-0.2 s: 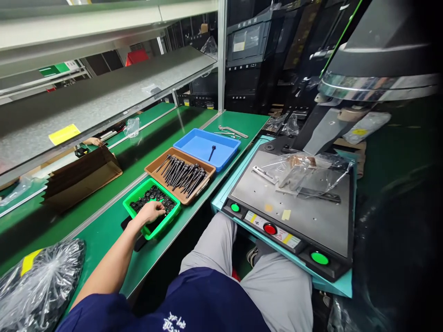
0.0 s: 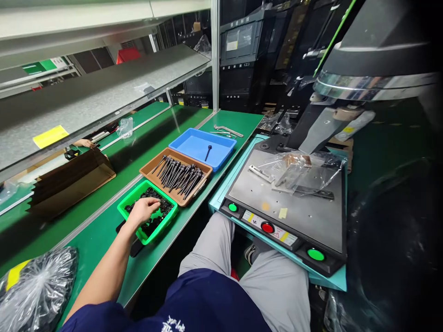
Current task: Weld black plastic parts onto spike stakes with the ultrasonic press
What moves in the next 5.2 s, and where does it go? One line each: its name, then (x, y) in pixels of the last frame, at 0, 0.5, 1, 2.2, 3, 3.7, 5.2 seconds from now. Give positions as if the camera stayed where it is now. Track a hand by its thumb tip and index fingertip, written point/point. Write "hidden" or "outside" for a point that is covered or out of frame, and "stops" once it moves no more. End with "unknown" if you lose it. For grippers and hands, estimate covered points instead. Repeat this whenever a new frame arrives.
black plastic spike stake: hidden hidden hidden (264, 248) (285, 253) hidden (292, 169)
small black plastic cap: (159, 204) (224, 212) (249, 217) (266, 229) hidden hidden hidden
left hand: (162, 204)/(162, 203) (223, 211)/(224, 207) (250, 219)/(252, 215) (266, 227)/(271, 227) (274, 177)/(268, 172) (270, 169)/(268, 158) (269, 171)/(264, 160)

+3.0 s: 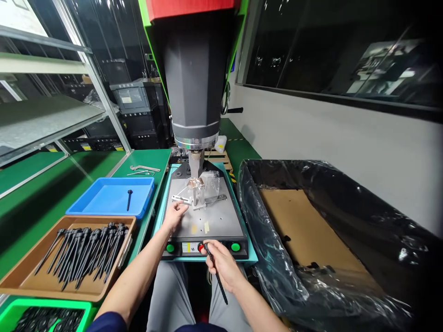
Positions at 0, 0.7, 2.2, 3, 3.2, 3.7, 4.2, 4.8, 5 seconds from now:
black plastic spike stake: (217, 274) hidden (198, 192) stops
left hand: (188, 206)/(184, 202) (180, 203)/(177, 192) (181, 204)/(177, 194) (174, 203)/(170, 193) (175, 203)/(171, 194) (174, 204)/(171, 199) (166, 240)/(155, 228) (169, 245)/(162, 228) (169, 245)/(162, 228)
right hand: (208, 242)/(204, 243) (189, 206)/(186, 202) (198, 189)/(203, 177) (205, 200)/(208, 186) (210, 202)/(213, 190) (220, 203)/(222, 198) (238, 240)/(247, 229) (236, 246)/(246, 232) (236, 246)/(247, 231)

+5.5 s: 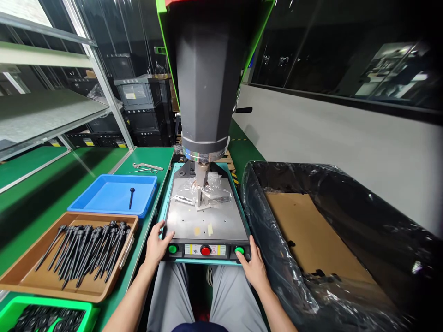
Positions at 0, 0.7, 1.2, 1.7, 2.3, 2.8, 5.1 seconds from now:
black plastic spike stake: (201, 195) (201, 195) (201, 195) (202, 189) (199, 257) (196, 248) hidden
left hand: (172, 233)/(166, 220) (184, 211)/(182, 212) (182, 204)/(182, 204) (181, 197)/(179, 199) (177, 209)/(175, 208) (194, 264)/(193, 259) outside
right hand: (240, 250)/(251, 235) (248, 240)/(248, 235) (194, 210)/(191, 203) (200, 183)/(201, 181) (194, 248)/(195, 240) (189, 256)/(191, 239) unknown

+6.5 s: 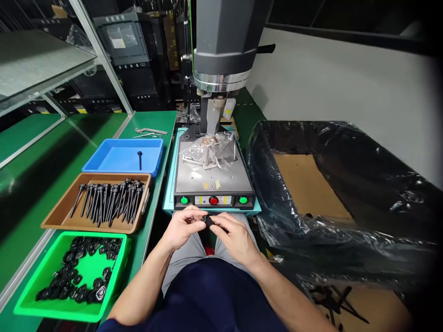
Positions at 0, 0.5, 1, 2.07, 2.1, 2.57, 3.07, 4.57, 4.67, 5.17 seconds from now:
black plastic spike stake: (213, 224) (219, 218) (233, 225) (224, 177) (220, 174) (216, 147) hidden (211, 149) stops
small black plastic cap: (206, 219) (215, 213) hidden hidden hidden hidden hidden hidden hidden hidden
left hand: (206, 225)/(208, 213) (216, 217)/(218, 208) (189, 173)/(184, 169) (180, 159)/(182, 158) (180, 159)/(182, 158) (185, 158)/(186, 158) (184, 158)/(185, 157) (178, 162)/(176, 163) (177, 161)/(174, 162) (215, 143)/(214, 136)
right hand: (213, 225)/(206, 221) (217, 219)/(212, 213) (227, 204)/(220, 203) (218, 161)/(218, 160) (216, 160)/(216, 159) (214, 143)/(214, 138) unknown

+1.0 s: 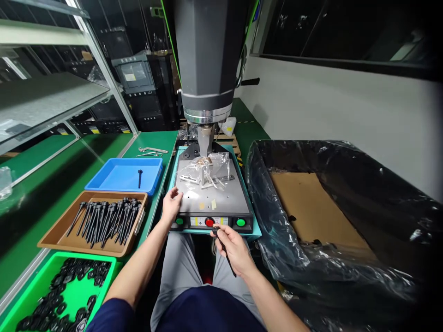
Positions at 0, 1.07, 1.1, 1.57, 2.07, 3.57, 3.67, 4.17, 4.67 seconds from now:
black plastic spike stake: (224, 253) (218, 199) (214, 195) (209, 168) hidden (206, 170) stops
left hand: (184, 194)/(179, 189) (174, 180)/(175, 179) (174, 180)/(175, 179) (179, 180)/(180, 179) (178, 179)/(180, 178) (174, 182)/(172, 183) (173, 181)/(170, 181) (208, 165)/(207, 158) (209, 167)/(207, 162)
right hand: (217, 229)/(213, 226) (212, 182)/(213, 181) (210, 181)/(211, 180) (208, 165)/(208, 160) unknown

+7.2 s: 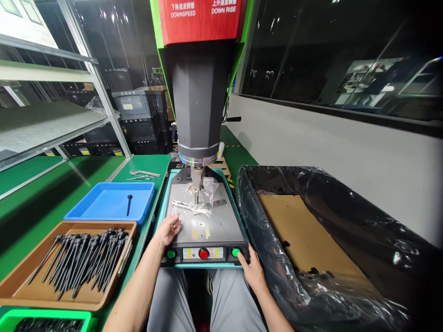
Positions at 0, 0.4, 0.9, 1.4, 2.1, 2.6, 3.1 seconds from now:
black plastic spike stake: (198, 196) (198, 196) (199, 195) (202, 193) (210, 253) (201, 254) (184, 253)
left hand: (178, 215)/(176, 214) (174, 215)/(173, 210) (172, 206)/(171, 202) (174, 205)/(173, 200) (201, 264)/(201, 254) (205, 279)/(206, 280) (185, 276)/(187, 275)
right hand: (240, 252)/(244, 243) (230, 229)/(228, 225) (201, 194)/(203, 187) (202, 190)/(202, 187) (216, 249)/(212, 241) (199, 262)/(195, 259) (173, 261)/(178, 258)

